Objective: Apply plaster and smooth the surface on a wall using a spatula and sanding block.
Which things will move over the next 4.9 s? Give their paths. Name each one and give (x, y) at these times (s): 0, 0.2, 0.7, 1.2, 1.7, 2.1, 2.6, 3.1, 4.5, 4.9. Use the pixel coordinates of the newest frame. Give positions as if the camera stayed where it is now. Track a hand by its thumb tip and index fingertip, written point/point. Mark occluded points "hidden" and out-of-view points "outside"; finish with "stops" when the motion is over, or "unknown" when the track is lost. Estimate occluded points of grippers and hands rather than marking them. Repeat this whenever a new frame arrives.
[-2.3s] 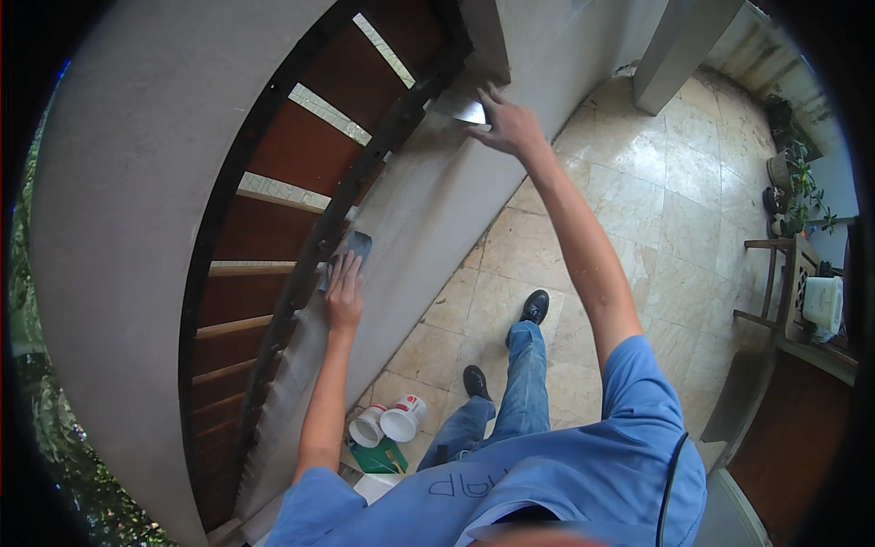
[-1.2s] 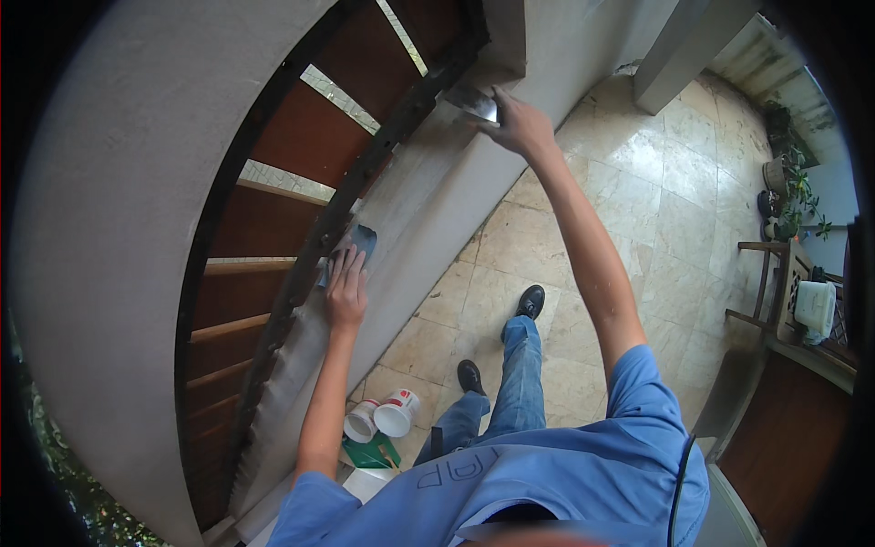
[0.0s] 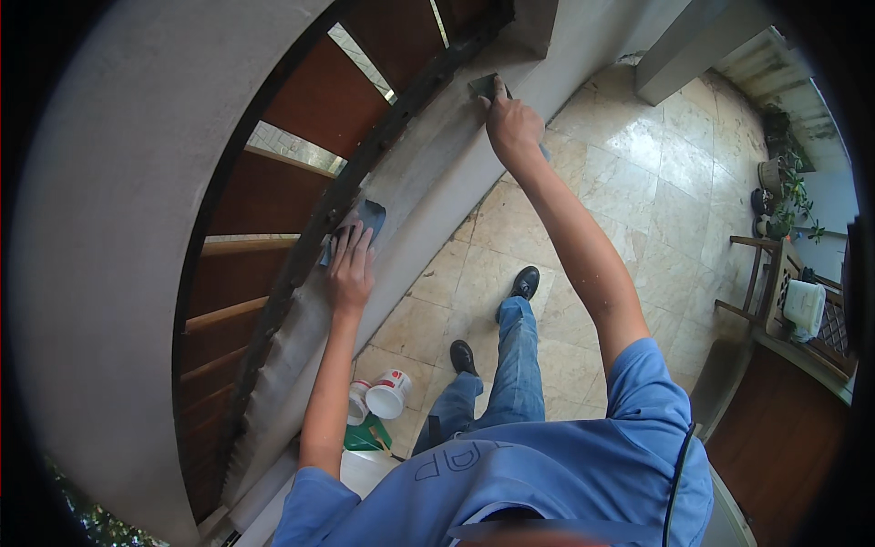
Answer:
metal putty knife with black handle: (492, 93) (495, 83) (494, 94) (492, 84) (494, 71) (503, 77) (496, 85) (496, 94) (499, 96) (500, 71)
right hand: (484, 100)/(500, 82) (483, 88)/(503, 74) (488, 100)/(498, 80) (487, 94)/(493, 72) (486, 72)/(495, 54) (490, 87)/(499, 69) (493, 101)/(500, 81) (488, 108)/(498, 83) (494, 99)/(503, 77) (489, 83)/(498, 62)

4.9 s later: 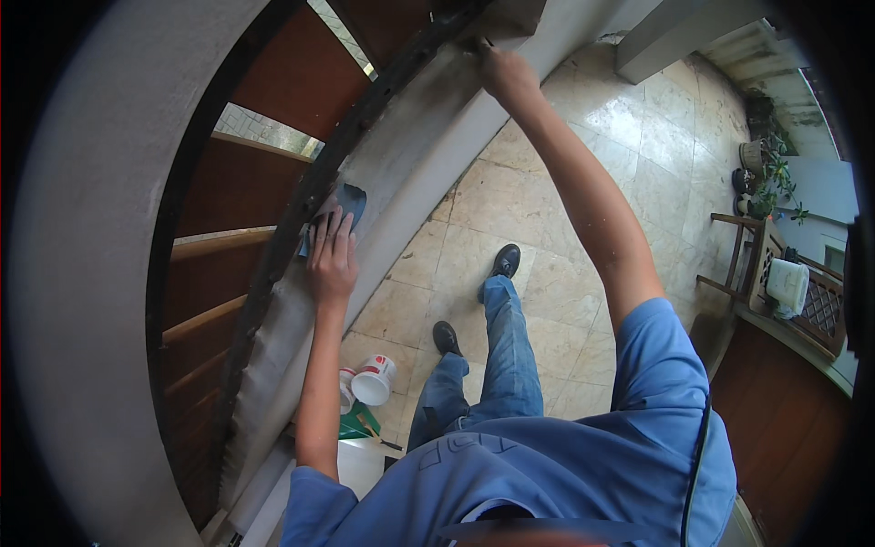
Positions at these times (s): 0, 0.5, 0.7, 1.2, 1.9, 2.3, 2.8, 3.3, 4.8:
metal putty knife with black handle: (480, 49) (476, 64) (472, 61) (495, 32) (513, 61) (501, 48) (465, 41) (503, 49) (481, 32)
right hand: (469, 62)/(477, 41) (469, 72)/(476, 60) (462, 64)/(471, 52) (486, 45)/(497, 39) (501, 65)/(503, 46) (513, 60)/(507, 53) (487, 54)/(469, 46) (530, 65)/(507, 49) (481, 35)/(481, 29)

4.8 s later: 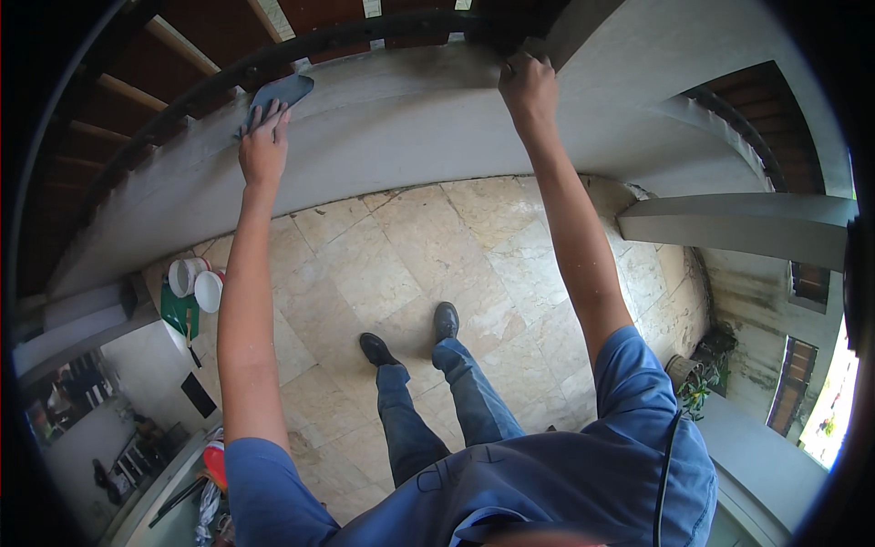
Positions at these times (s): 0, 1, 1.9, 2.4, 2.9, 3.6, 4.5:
metal putty knife with black handle: (511, 66) (520, 99) (524, 100) (522, 84) (523, 70) (515, 64) (496, 113)
right hand: (508, 67)/(514, 63) (524, 109)/(528, 109) (523, 106)/(529, 108) (524, 98)/(528, 101) (524, 82)/(530, 82) (512, 68)/(515, 69) (502, 129)/(506, 130)

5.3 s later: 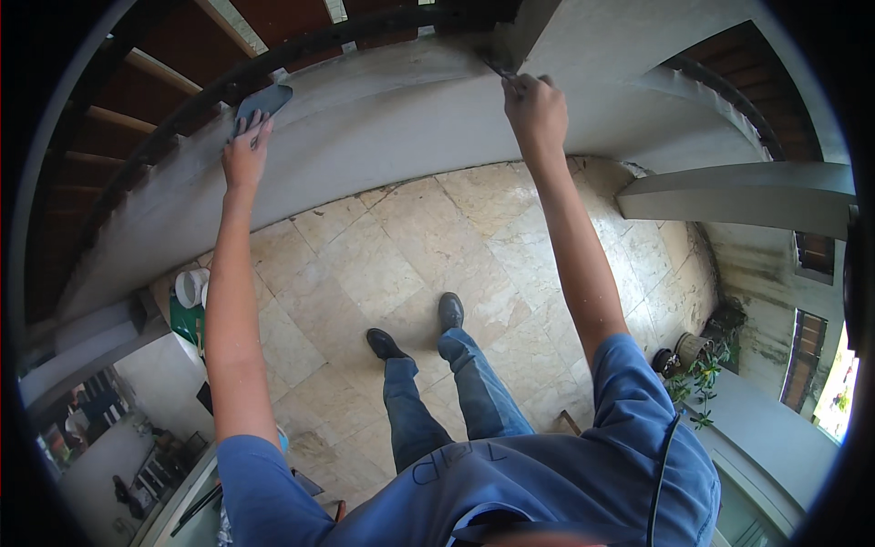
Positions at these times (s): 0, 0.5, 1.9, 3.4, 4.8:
metal putty knife with black handle: (505, 74) (539, 277) (517, 414) (470, 70) (481, 82)
blue-gray sandpaper sheet: (261, 108) (437, 61) (377, 62) (335, 74) (335, 74)
left hand: (269, 123)/(265, 115) (452, 76)/(449, 66) (380, 80)/(386, 70) (433, 84)/(428, 67) (480, 96)/(480, 82)
right hand: (508, 84)/(512, 84) (545, 286)/(552, 289) (518, 415)/(521, 421) (477, 94)/(467, 81) (485, 106)/(482, 106)

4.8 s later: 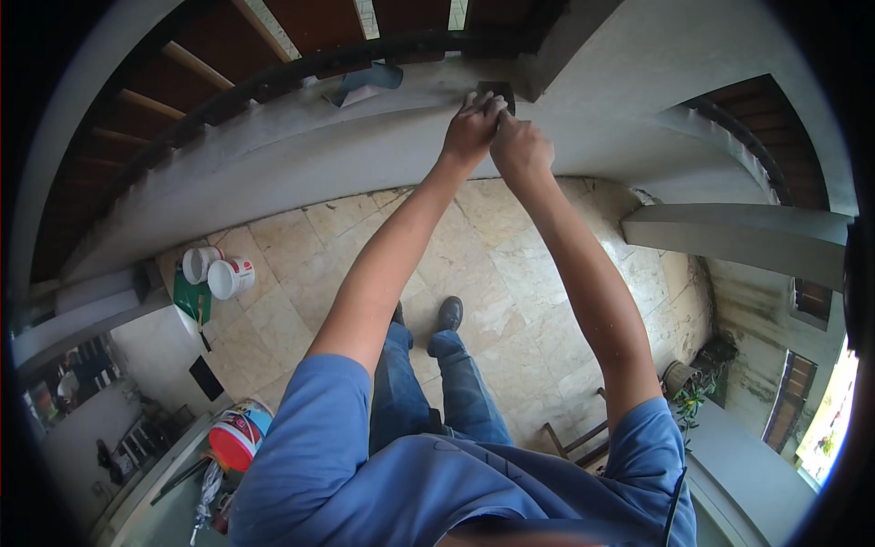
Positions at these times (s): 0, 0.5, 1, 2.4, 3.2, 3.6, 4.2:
metal putty knife with black handle: (503, 104) (505, 90) (506, 104) (502, 106) (500, 94) (503, 100) (504, 84)
left hand: (501, 117)/(503, 104) (504, 106)/(504, 94) (495, 112)/(499, 95) (487, 114)/(493, 94) (486, 103)/(488, 87) (492, 109)/(494, 92) (496, 94)/(498, 80)
right hand: (504, 128)/(502, 126) (509, 111)/(508, 108) (504, 129)/(499, 122) (504, 130)/(497, 121) (499, 111)/(494, 103) (500, 126)/(499, 119) (512, 107)/(508, 105)

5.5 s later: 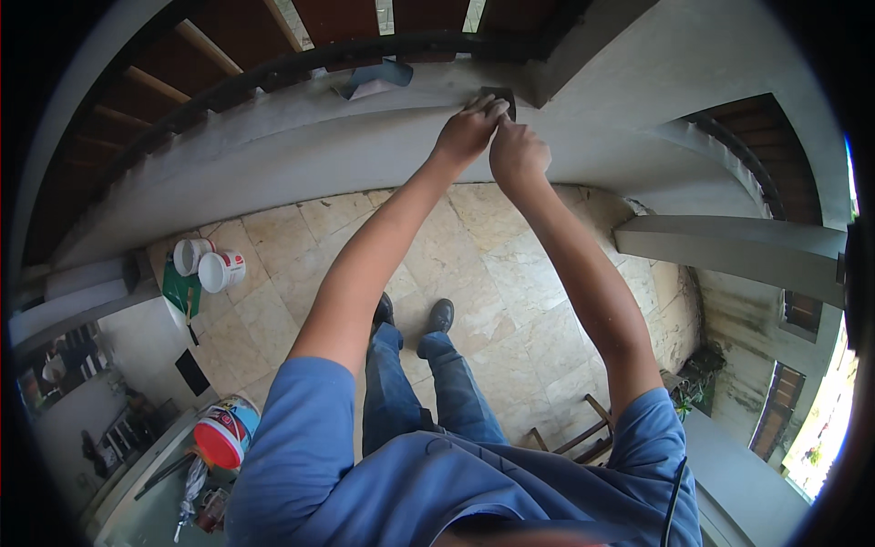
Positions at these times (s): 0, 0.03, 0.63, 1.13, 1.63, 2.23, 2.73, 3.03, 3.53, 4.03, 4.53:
metal putty knife with black handle: (505, 107) (504, 103) (506, 103) (505, 80) (497, 98) (501, 85) (497, 85) (517, 115) (508, 125) (499, 116) (504, 96)
left hand: (494, 113)/(499, 97) (493, 111)/(499, 95) (501, 110)/(511, 98) (506, 97)/(510, 91) (490, 100)/(499, 87) (494, 105)/(499, 86) (482, 102)/(493, 86) (450, 132)/(465, 119) (443, 82)/(437, 73) (451, 84)/(443, 78) (455, 90)/(447, 80)
right hand: (505, 129)/(503, 126) (505, 130)/(502, 128) (507, 127)/(506, 131) (513, 103)/(513, 109) (504, 113)/(500, 116) (507, 113)/(504, 110) (491, 110)/(493, 98) (516, 124)/(523, 101) (498, 106)/(496, 109) (488, 95)/(485, 111) (502, 104)/(508, 106)

